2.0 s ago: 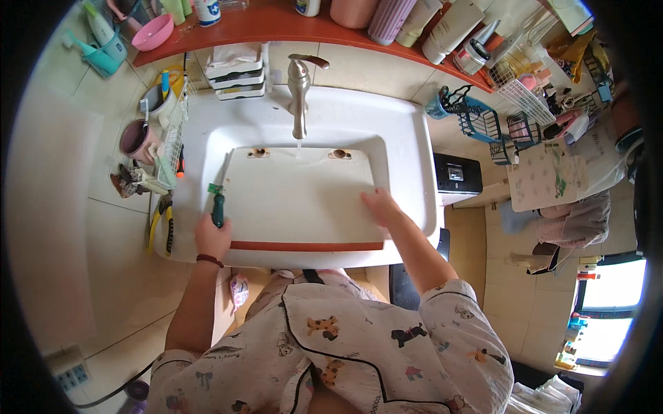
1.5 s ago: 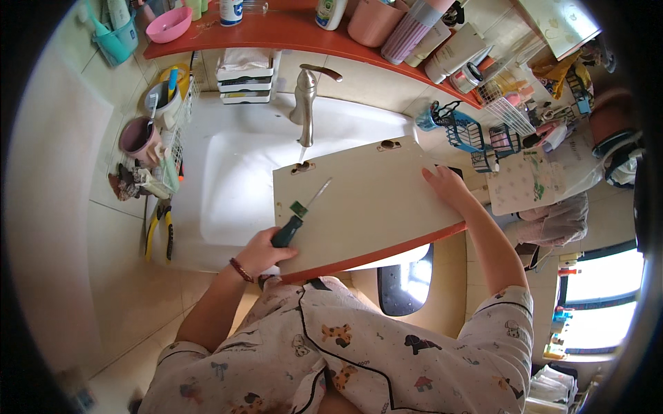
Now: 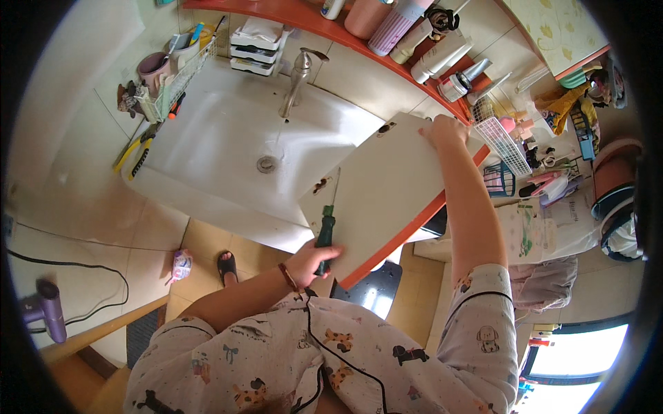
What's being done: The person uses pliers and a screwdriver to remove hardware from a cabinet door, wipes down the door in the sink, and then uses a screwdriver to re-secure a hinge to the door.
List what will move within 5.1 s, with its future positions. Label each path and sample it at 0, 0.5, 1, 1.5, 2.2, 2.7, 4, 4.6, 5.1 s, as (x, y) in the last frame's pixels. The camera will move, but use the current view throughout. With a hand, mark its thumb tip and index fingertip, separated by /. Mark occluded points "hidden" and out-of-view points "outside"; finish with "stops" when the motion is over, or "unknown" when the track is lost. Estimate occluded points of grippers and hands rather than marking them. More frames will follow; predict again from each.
white cabinet door with orange edge: (392, 195) (341, 198) (341, 189) (348, 198) stops
green-handled screwdriver: (328, 219) (337, 238) (344, 234) (325, 81) (277, 155) (267, 181) (310, 205) (298, 202) (319, 200)
left hand: (342, 248)/(341, 253) (344, 270)/(336, 271) (344, 260)/(337, 260) (302, 85)/(296, 78) (261, 166)/(261, 152) (246, 179)/(261, 166) (288, 195)/(300, 194) (287, 202)/(287, 190) (300, 186)/(317, 188)
right hand: (423, 133)/(440, 126) (379, 149)/(392, 140) (361, 191)/(374, 170) (345, 237)/(358, 208) (326, 225)/(345, 210) (304, 242)/(324, 210) (309, 241)/(324, 214) unknown

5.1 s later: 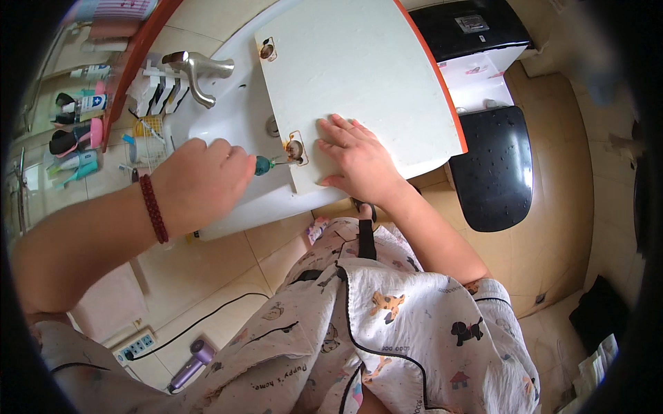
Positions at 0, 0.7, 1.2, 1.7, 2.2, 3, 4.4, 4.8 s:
green-handled screwdriver: (263, 165) (259, 162) (255, 168) (251, 171) (250, 162) (251, 160) (253, 150) (254, 167)
left hand: (226, 179)/(242, 162) (228, 174)/(227, 161) (239, 186)/(226, 177) (218, 195)/(225, 174) (213, 181)/(216, 159) (217, 175)/(222, 155) (220, 150)/(219, 128) (225, 166)/(213, 158)

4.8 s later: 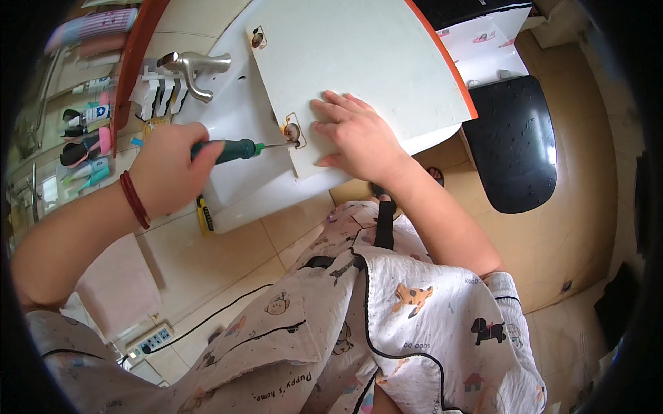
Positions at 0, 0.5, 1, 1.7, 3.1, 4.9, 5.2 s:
green-handled screwdriver: (247, 149) (246, 140) (249, 136) (225, 147) (212, 160) (241, 155) (208, 161)
left hand: (217, 150)/(205, 145) (217, 138)/(203, 139) (221, 133)/(210, 121) (223, 148)/(217, 129) (184, 151)/(191, 171) (231, 154)/(227, 130) (215, 158)/(203, 130)
right hand: (328, 156)/(321, 126) (328, 155)/(320, 124) (331, 154)/(320, 122) (315, 148)/(310, 135) (321, 140)/(325, 132) (317, 137)/(316, 131) (314, 139)/(313, 133)

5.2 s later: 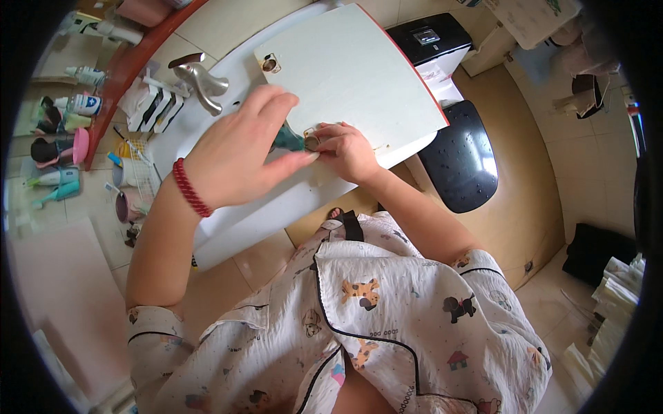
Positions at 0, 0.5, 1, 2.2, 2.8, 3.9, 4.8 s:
green-handled screwdriver: (290, 140) (295, 135) (298, 146) (287, 144) (247, 181) (240, 254) (232, 216)
small rusty hinge fragments: hidden hidden hidden hidden hidden (311, 138) (336, 132)
left hand: (299, 136)/(293, 109) (285, 143)/(280, 121) (284, 138)/(281, 115) (273, 158)/(263, 131) (207, 180)/(214, 201) (203, 261)/(217, 265) (184, 218)/(188, 220)
right hand: (321, 157)/(319, 152) (320, 158)/(318, 150) (318, 156)/(316, 150) (322, 156)/(316, 149) (323, 157)/(318, 154) (323, 144)/(330, 138) (332, 125)/(333, 124)

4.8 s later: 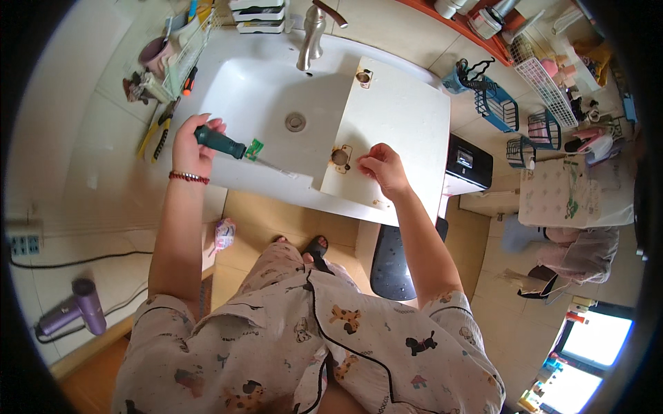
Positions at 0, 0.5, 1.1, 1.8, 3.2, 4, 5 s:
green-handled screwdriver: (236, 150) (259, 90) (281, 97) (328, 115) hidden (237, 137) hidden
small rusty hinge fragments: (362, 166) (348, 172) (384, 155) (367, 152) (484, 189) hidden (465, 276)
left hand: (200, 112)/(199, 116) (288, 56)/(285, 54) (282, 65)/(277, 65) (342, 124)/(342, 122) (232, 60)/(225, 65) (243, 143)/(237, 140) (300, 349)/(288, 345)
right hand: (364, 159)/(366, 158) (349, 176)/(352, 171) (397, 152)/(388, 148) (381, 155)/(371, 136) (498, 186)/(495, 184) (405, 378)/(400, 378) (467, 306)/(466, 307)

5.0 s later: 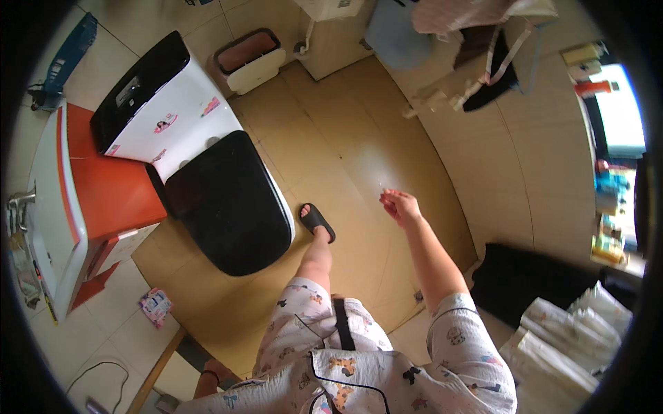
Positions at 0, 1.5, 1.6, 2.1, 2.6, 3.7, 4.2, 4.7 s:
small rusty hinge fragments: (340, 157) (304, 129) (283, 101) hidden hidden hidden hidden hidden
left hand: (229, 371)/(223, 370) (319, 208)/(318, 211) (315, 205)/(314, 208) (274, 271)/(274, 271) (215, 348)/(215, 347) unknown
right hand: (385, 192)/(386, 193) (307, 133)/(308, 132) (286, 99)/(287, 99) (311, 112)/(310, 112) (415, 188)/(416, 186) (88, 253)/(94, 243) (62, 257)/(54, 224) unknown

